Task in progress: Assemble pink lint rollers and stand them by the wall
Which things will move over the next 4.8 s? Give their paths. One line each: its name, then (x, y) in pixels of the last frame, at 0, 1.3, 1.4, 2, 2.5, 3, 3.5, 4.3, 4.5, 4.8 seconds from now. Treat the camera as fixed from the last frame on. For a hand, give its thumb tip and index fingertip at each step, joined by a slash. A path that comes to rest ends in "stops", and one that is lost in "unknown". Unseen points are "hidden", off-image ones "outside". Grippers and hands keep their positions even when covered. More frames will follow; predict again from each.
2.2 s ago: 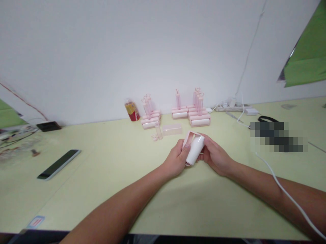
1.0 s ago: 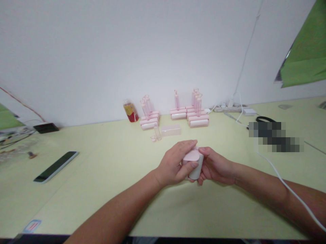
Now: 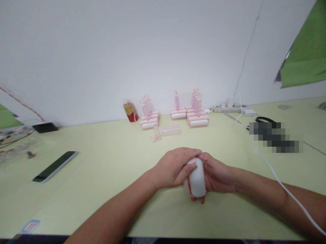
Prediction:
pink lint roller head: (189, 180) (186, 182) (186, 182) (186, 162) (190, 151) (191, 151) (199, 136) (202, 139) stops
white adhesive roll: (197, 179) (194, 182) (194, 182) (190, 155) (194, 144) (194, 144) (204, 132) (210, 138) stops
clear pink handle tube: (157, 132) (157, 132) (157, 132) (157, 132) (157, 132) (157, 134) (159, 130) (188, 139) stops
left hand: (195, 168)/(203, 155) (188, 156)/(200, 158) (189, 154)/(200, 162) (178, 139)/(182, 147) (157, 134)/(153, 129) (157, 139)/(156, 136) (151, 131)/(154, 135) (171, 138)/(176, 141) stops
right hand: (194, 152)/(182, 175) (194, 155)/(180, 177) (193, 155)/(181, 180) (188, 167)/(187, 157) (195, 153)/(196, 149) (195, 152)/(196, 148) (203, 137)/(204, 140) (203, 151)/(197, 144) (204, 151)/(197, 143) (203, 151)/(197, 147)

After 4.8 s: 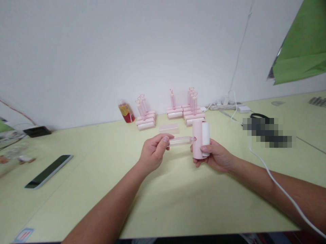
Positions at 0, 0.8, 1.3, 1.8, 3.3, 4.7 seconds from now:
pink lint roller head: (198, 139) (194, 145) (199, 150) (211, 183) (216, 150) (216, 190)
white adhesive roll: (205, 138) (202, 143) (204, 147) (218, 185) (219, 150) (224, 191)
clear pink handle tube: (180, 141) (180, 147) (185, 151) (184, 160) (191, 161) (192, 158)
pink heart-loop handle cap: hidden hidden hidden (167, 151) (184, 160) (182, 150)
left hand: (167, 139)/(173, 140) (178, 149)/(178, 148) (187, 152)/(184, 151) (163, 131)/(169, 137) (187, 161)/(184, 167) (168, 136)/(163, 127)
right hand: (200, 150)/(193, 146) (192, 153)/(191, 148) (192, 154)/(193, 132) (190, 167)/(186, 160) (196, 166)/(192, 165) (192, 162)/(191, 158)

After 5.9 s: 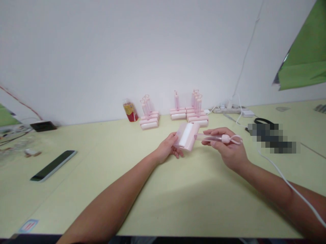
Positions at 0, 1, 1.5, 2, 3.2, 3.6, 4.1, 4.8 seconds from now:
pink lint roller head: (192, 136) (176, 123) (175, 119) stops
white adhesive roll: (185, 136) (173, 126) (175, 122) (176, 123) stops
clear pink handle tube: (211, 138) (191, 122) (174, 107) (174, 106) stops
pink heart-loop handle cap: (231, 139) (202, 123) (172, 98) (173, 97) (176, 97) stops
translucent pink roller cover: (180, 136) (171, 127) (175, 123) stops
pink lint roller with heart handle: (149, 121) (149, 121) (149, 121) (149, 121) (159, 124) (159, 127) (167, 132) (173, 134)
translucent pink roller cover: (150, 127) (150, 127) (150, 127) (150, 127) (160, 131) (161, 135) (168, 137) (181, 141)
white adhesive roll: (150, 125) (150, 125) (150, 125) (150, 125) (160, 130) (160, 133) (168, 136) (179, 140)
left hand: (178, 136)/(182, 135) (159, 129)/(166, 128) (167, 131)/(172, 131) (171, 133)/(176, 135) (160, 124)/(155, 122) (159, 131)/(155, 130) (170, 144)/(166, 137) (168, 132)/(167, 131)
right hand: (210, 141)/(212, 136) (190, 124)/(191, 119) (176, 108)/(180, 110) (175, 109)/(181, 109) (184, 149)/(181, 146) (184, 149)/(181, 147) (184, 149)/(181, 147) (183, 146)/(184, 135)

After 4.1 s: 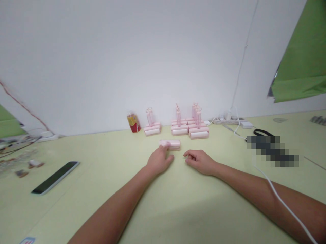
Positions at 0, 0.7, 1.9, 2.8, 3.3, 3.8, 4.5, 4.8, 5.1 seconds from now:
pink lint roller with heart handle: (170, 143) (176, 145) (170, 149) (190, 175) (192, 185) (190, 181) (187, 179) stops
translucent pink roller cover: (171, 148) (184, 152) (204, 144) (206, 145) stops
white adhesive roll: (171, 147) (182, 151) (177, 152) (198, 170) (199, 177) (193, 170) (191, 166) (190, 164) (190, 162)
left hand: (173, 155)/(169, 148) (171, 144)/(170, 143) (161, 140)/(163, 148) (179, 154)/(180, 154) (189, 166)/(184, 165) (187, 159)/(180, 166) (185, 159)/(180, 163) (184, 154)/(180, 163) (182, 153)/(179, 162)
right hand: (187, 161)/(184, 158) (186, 157)/(187, 146) (201, 146)/(199, 136) (193, 171)/(191, 168) (193, 175)/(192, 176) (193, 174)/(189, 170) (190, 168)/(187, 167) (189, 166)/(187, 164) (190, 164)/(188, 163)

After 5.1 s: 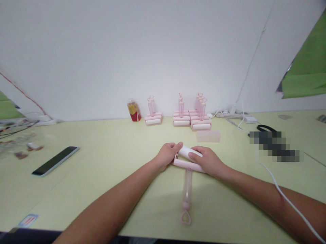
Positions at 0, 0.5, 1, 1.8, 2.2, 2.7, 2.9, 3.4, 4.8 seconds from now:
white adhesive roll: (190, 152) (190, 149) (187, 149) (186, 149) (186, 149) (187, 149) (187, 150) (187, 152) (184, 146)
left hand: (183, 143)/(179, 152) (182, 146)/(179, 145) (179, 144)/(176, 145) (179, 144)/(176, 144) (179, 145)/(175, 144) (180, 149)/(175, 143) (180, 149)/(175, 144) (181, 149)/(173, 145) (178, 141)/(172, 144)
right hand: (190, 155)/(188, 153) (194, 155)/(194, 146) (198, 152)/(193, 145) (198, 151)/(193, 145) (198, 149)/(194, 145) (198, 149)/(194, 145) (198, 150)/(194, 146) (197, 150)/(195, 148) (200, 149)/(198, 139)

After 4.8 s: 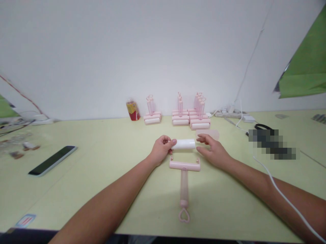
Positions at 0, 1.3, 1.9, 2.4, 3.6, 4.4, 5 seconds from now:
pink lint roller with heart handle: (184, 167) (184, 167) (184, 167) (184, 167) (186, 167) (187, 165) (187, 154)
white adhesive roll: (183, 144) (225, 130) (222, 129) stops
round pink end cap: hidden (205, 153) (205, 154) (214, 148) hidden hidden (213, 145)
round pink end cap: hidden hidden hidden (208, 151) (201, 148) (199, 147) (202, 145)
left hand: (177, 140)/(171, 142) (185, 149)/(179, 148) (192, 152)/(185, 149) (211, 151)/(203, 146) (192, 168)/(189, 165) (192, 166)/(186, 167) (189, 154)/(183, 159)
right hand: (199, 148)/(197, 138) (220, 129)/(228, 119) (207, 155)/(204, 157) (216, 150)/(211, 152) (202, 151)/(198, 147) (201, 148)/(198, 149) (196, 162)/(193, 160)

